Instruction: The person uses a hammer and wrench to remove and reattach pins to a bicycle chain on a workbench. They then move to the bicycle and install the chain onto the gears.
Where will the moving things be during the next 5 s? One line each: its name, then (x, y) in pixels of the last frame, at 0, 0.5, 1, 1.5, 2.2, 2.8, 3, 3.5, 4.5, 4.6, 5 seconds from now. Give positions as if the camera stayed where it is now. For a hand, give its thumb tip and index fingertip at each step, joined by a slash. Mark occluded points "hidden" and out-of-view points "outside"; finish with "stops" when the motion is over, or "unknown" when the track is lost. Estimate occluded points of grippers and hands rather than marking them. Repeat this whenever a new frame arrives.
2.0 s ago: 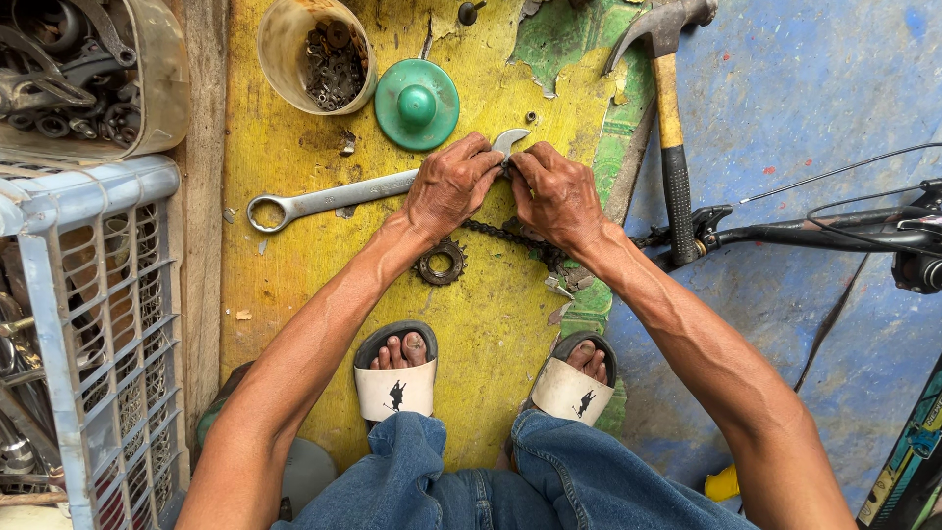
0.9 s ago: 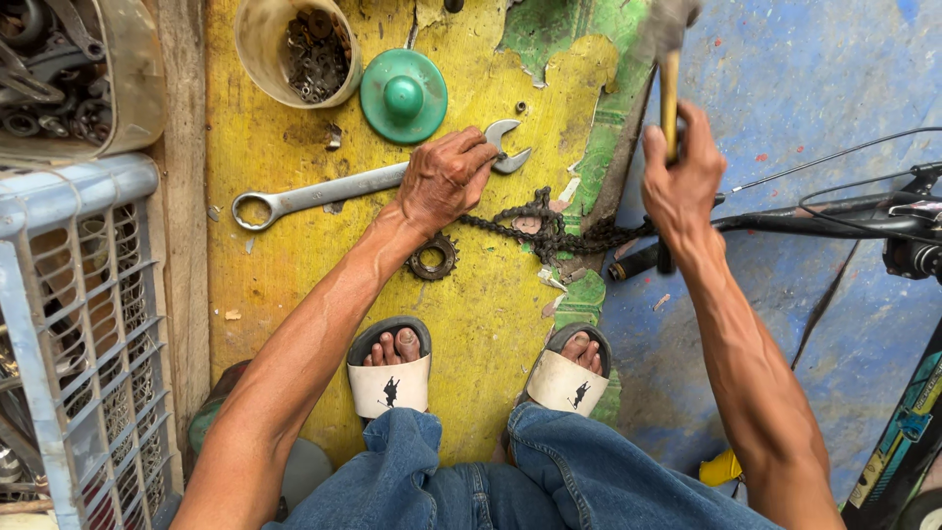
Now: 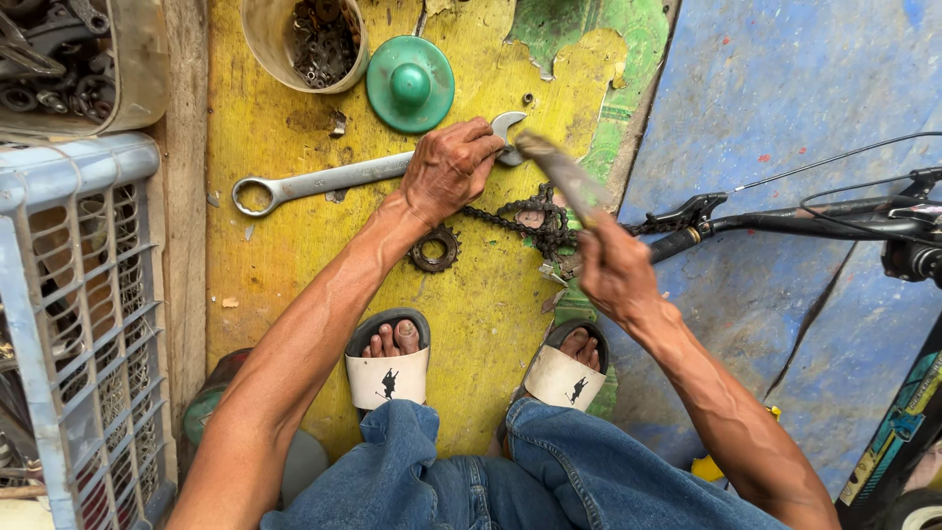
claw hammer with yellow and black handle: (584, 206) (582, 206) (578, 210) (582, 195) (579, 201) (577, 195) (567, 191) (610, 191) (601, 190) (604, 182) (602, 195)
left hand: (492, 158)/(497, 147) (490, 160)/(497, 140) (491, 154)/(490, 140) (491, 150)/(492, 143) (488, 147)/(491, 142) (487, 143)/(491, 138) (486, 138)/(492, 138) (491, 141)/(493, 138) (488, 133)/(484, 141) (488, 135)/(484, 143) (488, 134)/(477, 139)
right hand: (585, 229)/(584, 212) (586, 228)/(587, 205) (581, 232)/(584, 203) (588, 217)/(586, 201) (582, 226)/(585, 202) (584, 220)/(585, 203) (581, 211)/(592, 208) (603, 217)/(604, 203) (603, 212)/(602, 208) (607, 205)/(607, 197) (599, 213)/(599, 202)

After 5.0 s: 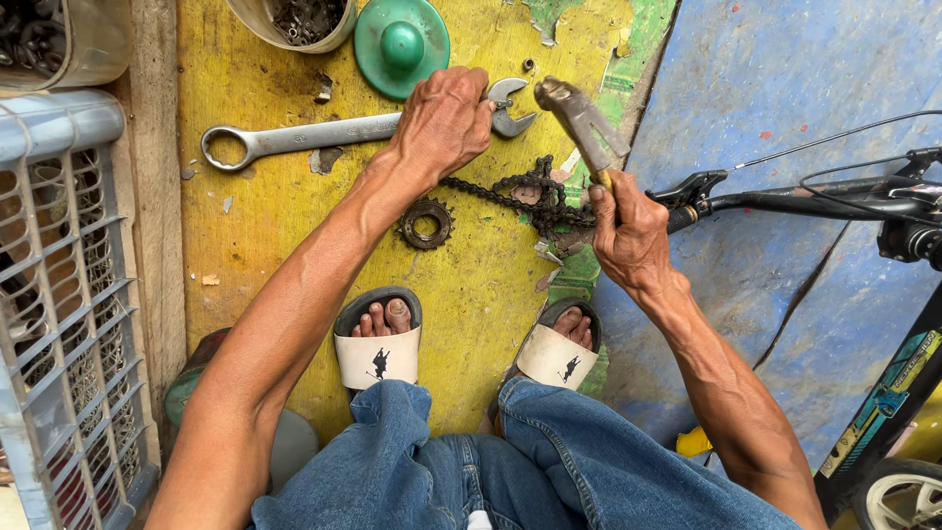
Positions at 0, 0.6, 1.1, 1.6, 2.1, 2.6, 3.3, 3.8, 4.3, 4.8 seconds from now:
claw hammer with yellow and black handle: (601, 169) (584, 172) (563, 166) (649, 132) (593, 173) (580, 171) (684, 55) (685, 72) stops
left hand: (483, 102)/(472, 108) (484, 114)/(482, 101) (479, 109)/(478, 96) (484, 103)/(487, 84) (478, 119)/(492, 104) (468, 91)/(476, 77) (468, 117)/(480, 96) (463, 136)/(476, 109) (482, 163)/(497, 136) (536, 187)/(542, 150)
right hand: (597, 188)/(598, 176) (582, 194)/(587, 181) (574, 187)/(583, 185) (643, 158)/(641, 165) (591, 196)/(593, 193) (582, 203)/(593, 198) (689, 76)/(710, 50) (623, 187)/(623, 177) (618, 191)/(628, 173) (591, 188)/(585, 188)

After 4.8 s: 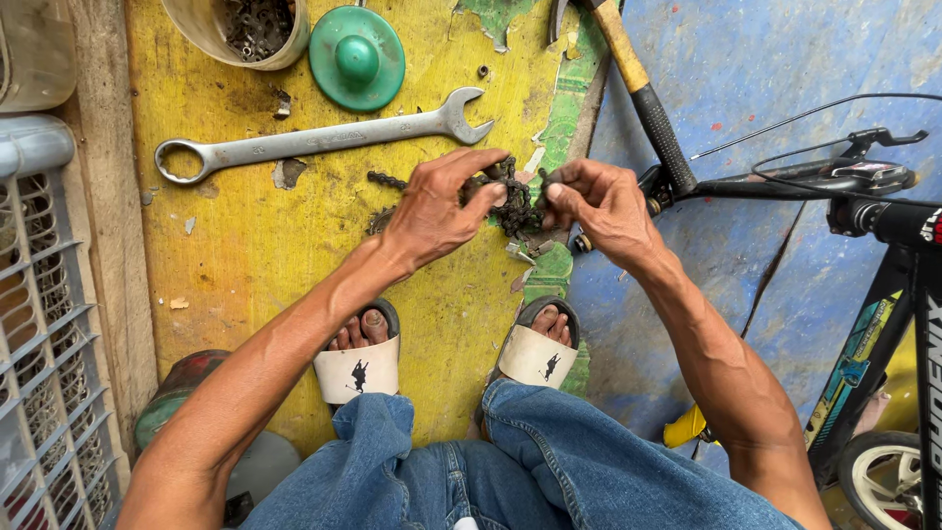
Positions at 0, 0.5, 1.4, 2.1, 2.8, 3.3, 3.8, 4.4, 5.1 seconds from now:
long bicycle chain: (515, 206) (510, 206) (501, 198) (485, 192) (492, 195) (499, 201) (499, 203) (523, 207) (551, 194)
left hand: (498, 189)/(501, 153) (496, 195)/(499, 181) (483, 199)/(490, 203) (381, 45)/(393, 45) outside outside unknown
right hand: (554, 188)/(548, 188) (522, 200)/(521, 192) (509, 208)/(505, 198) (506, 175)/(508, 145) (518, 184)/(520, 157) (526, 190)/(529, 164) (515, 199)/(525, 174) (568, 153)/(579, 136) (584, 141)/(586, 119)

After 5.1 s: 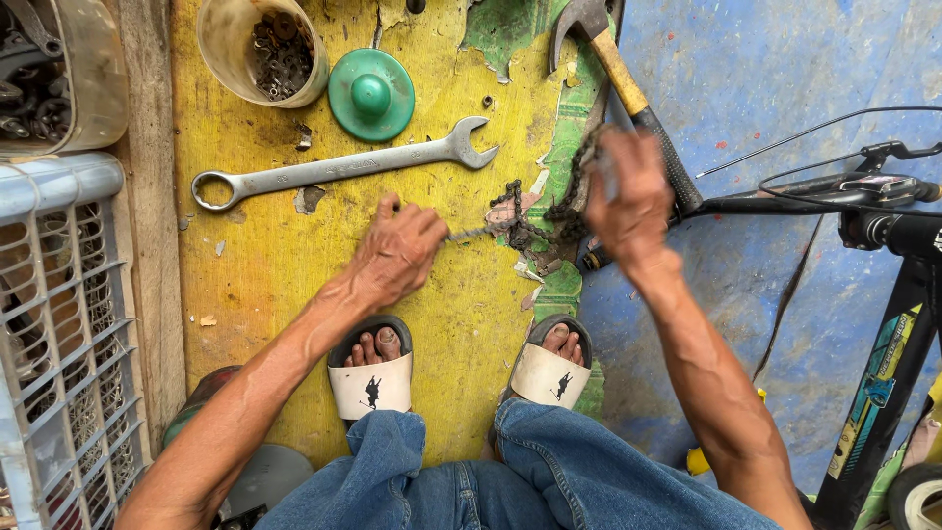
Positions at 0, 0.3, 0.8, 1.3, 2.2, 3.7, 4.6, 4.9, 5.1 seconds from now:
long bicycle chain: (559, 215) (528, 226) (524, 222) (550, 203) (509, 216) (519, 198) stops
left hand: (429, 243)/(438, 234) (442, 270)/(462, 257) (428, 248)/(444, 230) (425, 240)/(440, 218) (468, 210)/(479, 195) outside outside outside outside
right hand: (591, 164)/(591, 143) (524, 202)/(526, 186) (531, 209)/(529, 192) (598, 153)/(612, 140) (488, 218)/(495, 201) (500, 214)/(496, 202) (516, 217)/(513, 203) (525, 225)/(520, 211) (523, 224)/(519, 211)

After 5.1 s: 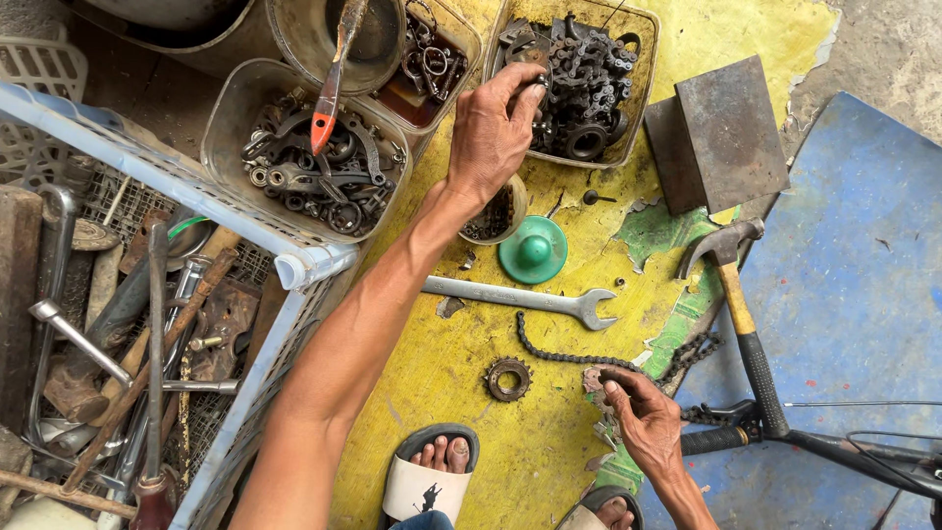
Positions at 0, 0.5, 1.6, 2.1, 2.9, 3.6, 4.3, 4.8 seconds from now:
left hand: (539, 91)/(545, 72) (507, 136)/(527, 108) (455, 180)/(472, 173) (484, 192)/(482, 191) (468, 181)/(480, 168) (486, 200)/(500, 190) (504, 200)/(505, 187) (528, 361)/(531, 346)
right hand: (609, 388)/(606, 373) (605, 385)/(602, 373) (616, 393)/(615, 380) (610, 394)/(609, 380) (604, 396)/(602, 382) (604, 394)/(601, 381) (613, 390)/(612, 377) (627, 375)/(635, 360)

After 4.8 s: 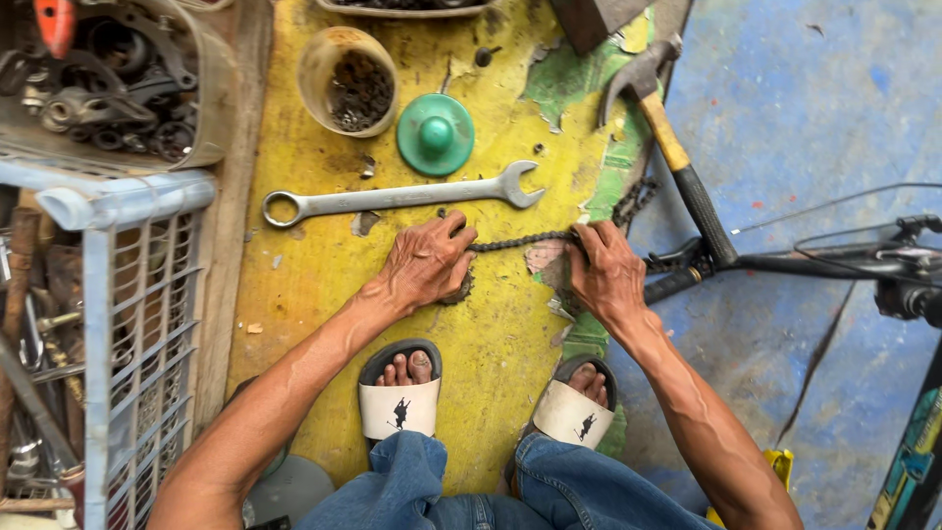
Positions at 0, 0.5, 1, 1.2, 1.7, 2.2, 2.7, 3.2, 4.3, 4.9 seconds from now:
long bicycle chain: (559, 236) (555, 238) (577, 250) (576, 250) (565, 243) (544, 240) stops
green lid with knob: (436, 134) (436, 134) (436, 134) (436, 134) (436, 134) (436, 134) (436, 134) (436, 134) (370, 84) (376, 86)
thin metal punch with dark round head: (484, 56) (484, 56) (484, 56) (484, 56) (484, 56) (484, 56) (488, 54) (431, 67) hidden hidden
left hand: (467, 257)/(466, 241) (455, 257)/(453, 251) (446, 254)/(446, 239) (445, 255)/(442, 246) (461, 256)/(442, 248) (429, 208)/(420, 192) (404, 183)/(387, 158) (373, 165)/(326, 132) (329, 103)/(330, 84) (345, 79)/(338, 62)
right hand: (571, 245)/(576, 228) (592, 243)/(592, 230) (646, 211)/(647, 179) (640, 209)/(649, 195) (574, 176)/(573, 150) (534, 169)/(542, 162) (489, 73)/(488, 24) (456, 53)/(454, 47) (373, 122)/(362, 53) (379, 126)/(370, 51)

